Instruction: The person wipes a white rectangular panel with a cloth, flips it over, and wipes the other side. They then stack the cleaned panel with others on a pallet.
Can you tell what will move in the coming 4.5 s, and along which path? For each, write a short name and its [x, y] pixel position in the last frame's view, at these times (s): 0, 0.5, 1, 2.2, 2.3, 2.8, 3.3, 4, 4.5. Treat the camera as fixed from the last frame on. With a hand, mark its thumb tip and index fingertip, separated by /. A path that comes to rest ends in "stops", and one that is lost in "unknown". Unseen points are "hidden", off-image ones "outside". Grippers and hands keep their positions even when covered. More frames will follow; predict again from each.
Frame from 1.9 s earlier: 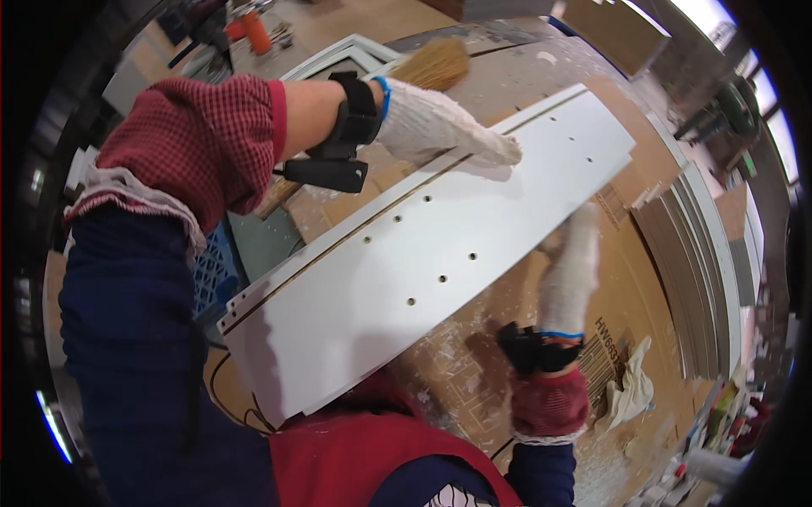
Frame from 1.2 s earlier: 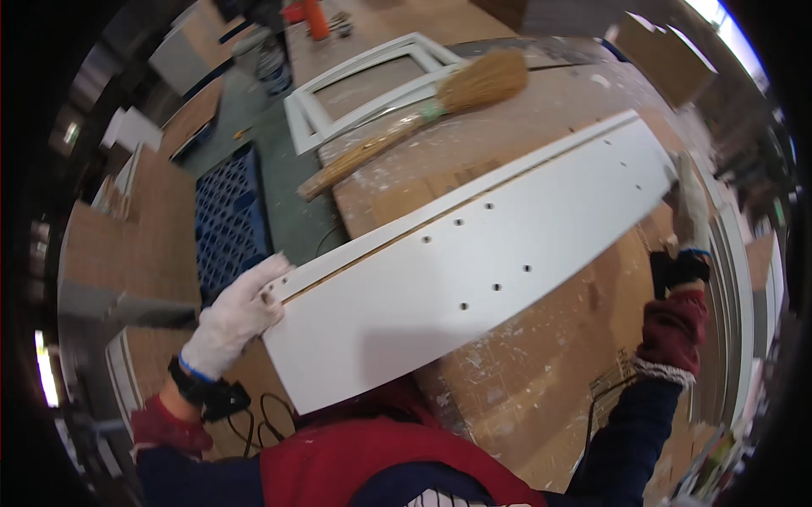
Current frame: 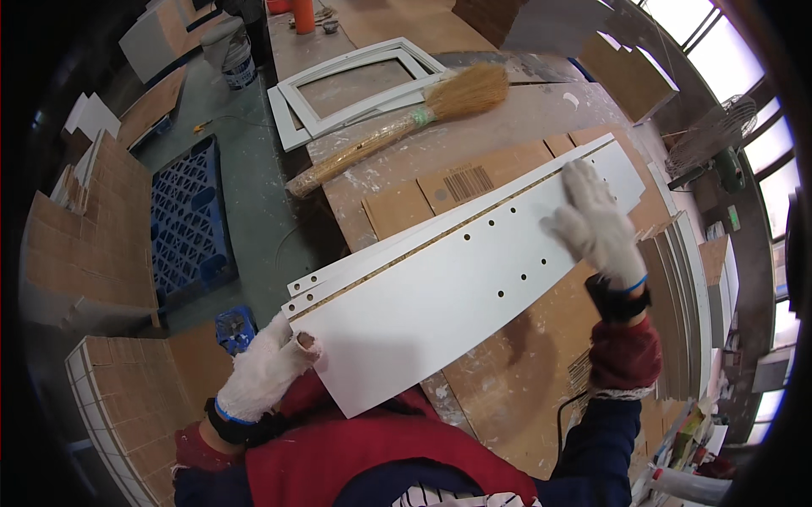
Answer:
stack of white drilled panels: [495, 255] [490, 257] [493, 245] [449, 276] [455, 274] [465, 275] [463, 288] [470, 320] [471, 322]
left hand: [321, 337]/[313, 310] [316, 348]/[320, 299] [295, 346]/[306, 330] [258, 307]/[285, 294] [261, 301]/[290, 289] [256, 309]/[296, 294] [226, 294]/[274, 279] [203, 309]/[240, 296] [201, 309]/[232, 298]
right hand: [545, 217]/[575, 167] [559, 299]/[536, 273] [504, 361]/[475, 310] [635, 188]/[612, 193] [637, 188]/[613, 195] [635, 201]/[614, 203] [629, 231]/[617, 228] [629, 251]/[618, 248] [631, 237]/[616, 241]

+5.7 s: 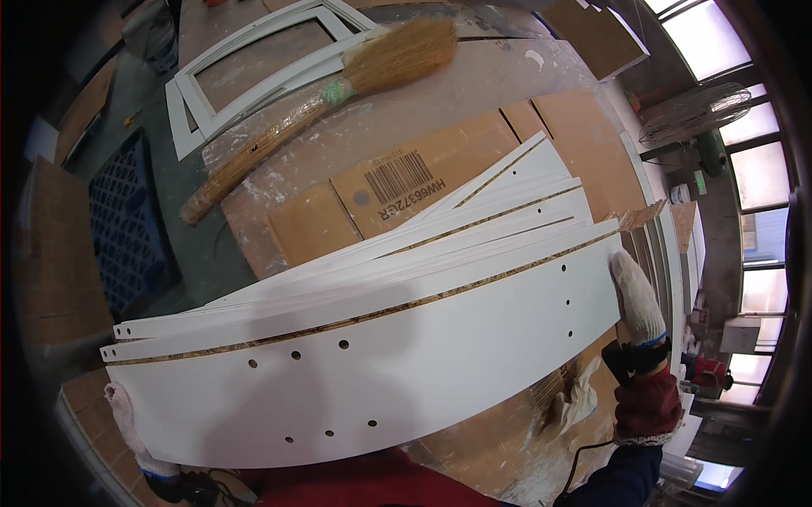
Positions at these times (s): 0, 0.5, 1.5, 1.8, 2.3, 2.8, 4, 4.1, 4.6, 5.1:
stack of white drilled panels: [381, 368] [365, 375] [205, 469] [224, 504] outside outside outside outside outside outside
left hand: [111, 387]/[128, 357] [116, 379]/[141, 355] outside outside outside outside outside outside outside outside
right hand: [622, 255]/[596, 252] [638, 262]/[594, 248] [160, 377]/[173, 328] [105, 404]/[120, 389] [150, 500]/[163, 491] outside outside outside outside unknown

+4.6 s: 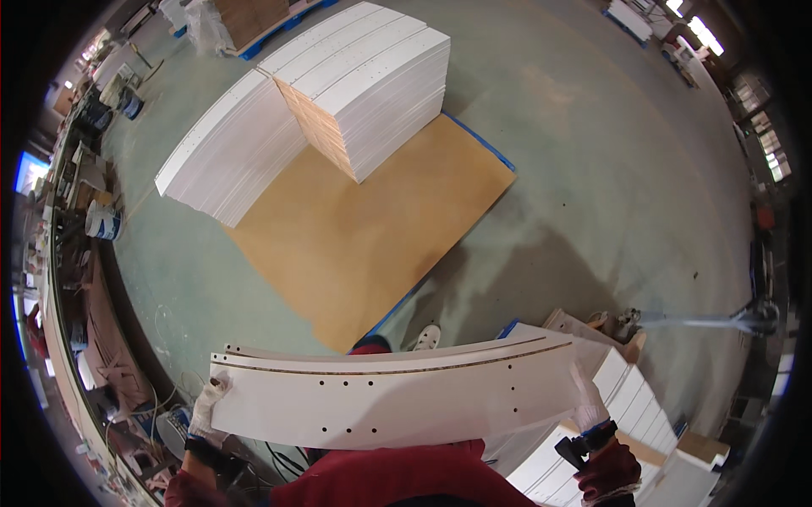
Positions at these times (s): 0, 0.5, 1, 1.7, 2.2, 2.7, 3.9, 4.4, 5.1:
stack of white drilled panels: [393, 399] [473, 275] [488, 208] [449, 191] [415, 163] [410, 163] stops
left hand: [222, 382]/[233, 372] [292, 305]/[301, 307] [364, 284]/[375, 296] [389, 253]/[389, 256] [365, 202]/[367, 207] [343, 202]/[347, 206] [359, 218]/[361, 227] [353, 214]/[354, 217] [364, 197]/[360, 209]
right hand: [578, 362]/[559, 363] [613, 220]/[596, 233] [556, 139]/[554, 152] [488, 128]/[489, 139] [460, 113]/[456, 120] [460, 106]/[456, 117] [458, 116]/[459, 131] [451, 117]/[452, 122] [464, 127]/[457, 119]

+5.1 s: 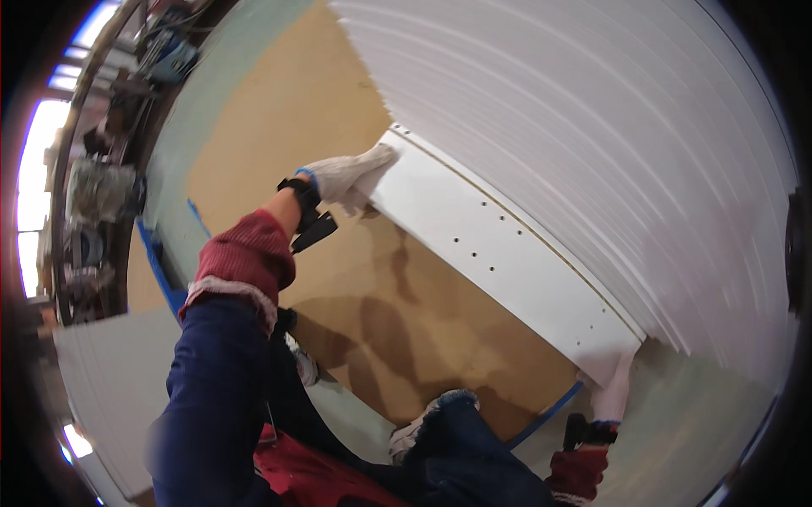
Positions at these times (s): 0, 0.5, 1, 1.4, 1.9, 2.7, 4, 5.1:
stack of white drilled panels: [507, 253] [517, 252] [506, 258] [507, 267] [505, 251] [501, 265] [503, 248] [532, 276]
left hand: [383, 163]/[379, 165] [371, 143]/[384, 168] [375, 153]/[383, 160] [376, 154]/[379, 162] [405, 160]/[405, 159] [382, 154]/[390, 146] [348, 148]/[354, 146] [380, 114]/[386, 97]
right hand: [600, 366]/[619, 347] [638, 356]/[632, 346] [624, 347]/[603, 346] [624, 350]/[606, 342] [631, 350]/[619, 341] [625, 350]/[616, 341] [632, 371]/[620, 356] [647, 326]/[649, 321]

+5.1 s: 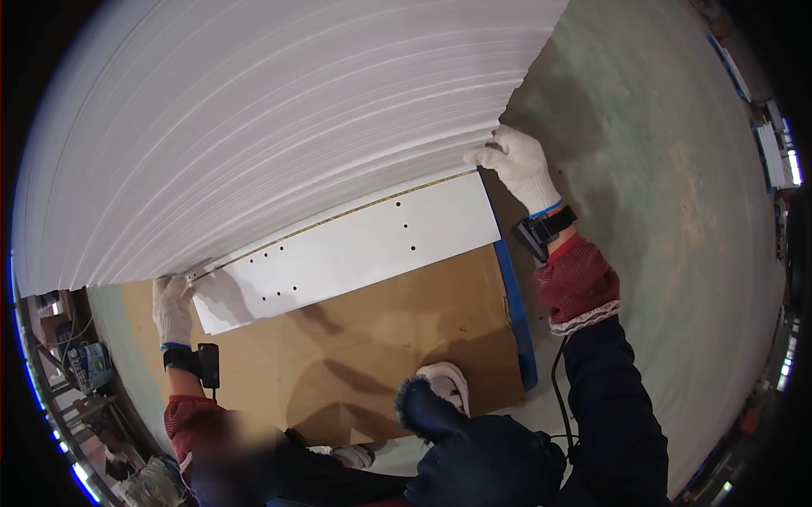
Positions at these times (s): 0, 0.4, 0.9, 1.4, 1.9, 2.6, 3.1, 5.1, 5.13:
stack of white drilled panels: [334, 251] [334, 251] [328, 253] [325, 248] [366, 204] [345, 211] [343, 217] [322, 251] [322, 251]
left hand: [177, 277]/[173, 263] [172, 272]/[171, 262] [202, 306]/[210, 302] [224, 304]/[217, 291] [221, 319]/[243, 309] [256, 301]/[251, 297] [211, 305]/[215, 299] [243, 330]/[248, 324] [255, 332]/[251, 323]
right hand: [470, 154]/[477, 146] [469, 149]/[477, 130] [501, 200]/[502, 186] [502, 215]/[520, 180] [522, 201]/[512, 202] [476, 224]/[482, 232] [491, 225]/[490, 231] [482, 257]/[484, 264] [474, 258]/[478, 266]

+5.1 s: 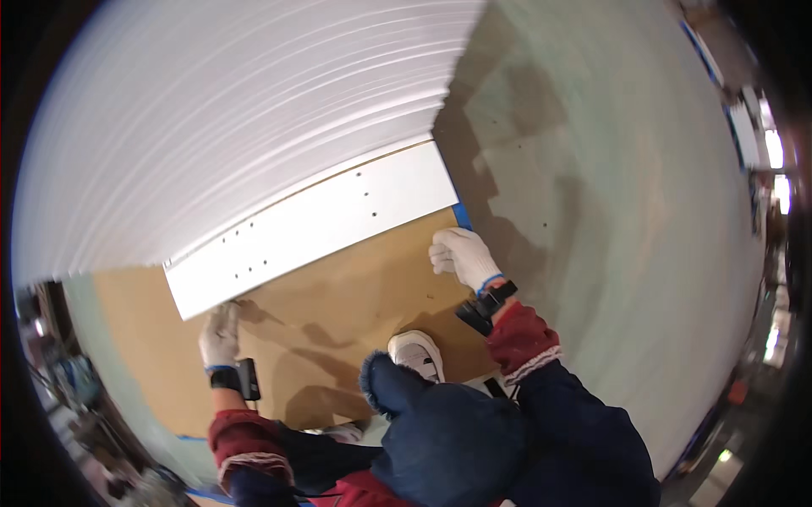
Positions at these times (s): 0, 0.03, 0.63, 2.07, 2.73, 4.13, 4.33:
stack of white drilled panels: [298, 229] [298, 229] [276, 231] [292, 210] [292, 210] hidden hidden
left hand: [224, 304]/[228, 299] [236, 306]/[232, 298] [247, 292]/[230, 289] [254, 398]/[268, 403] outside unknown
right hand: [452, 231]/[454, 238] [444, 232]/[448, 239] [416, 221]/[410, 231] [365, 225]/[377, 227] [230, 264]/[240, 265] [105, 436]/[103, 433] [100, 415]/[100, 408]

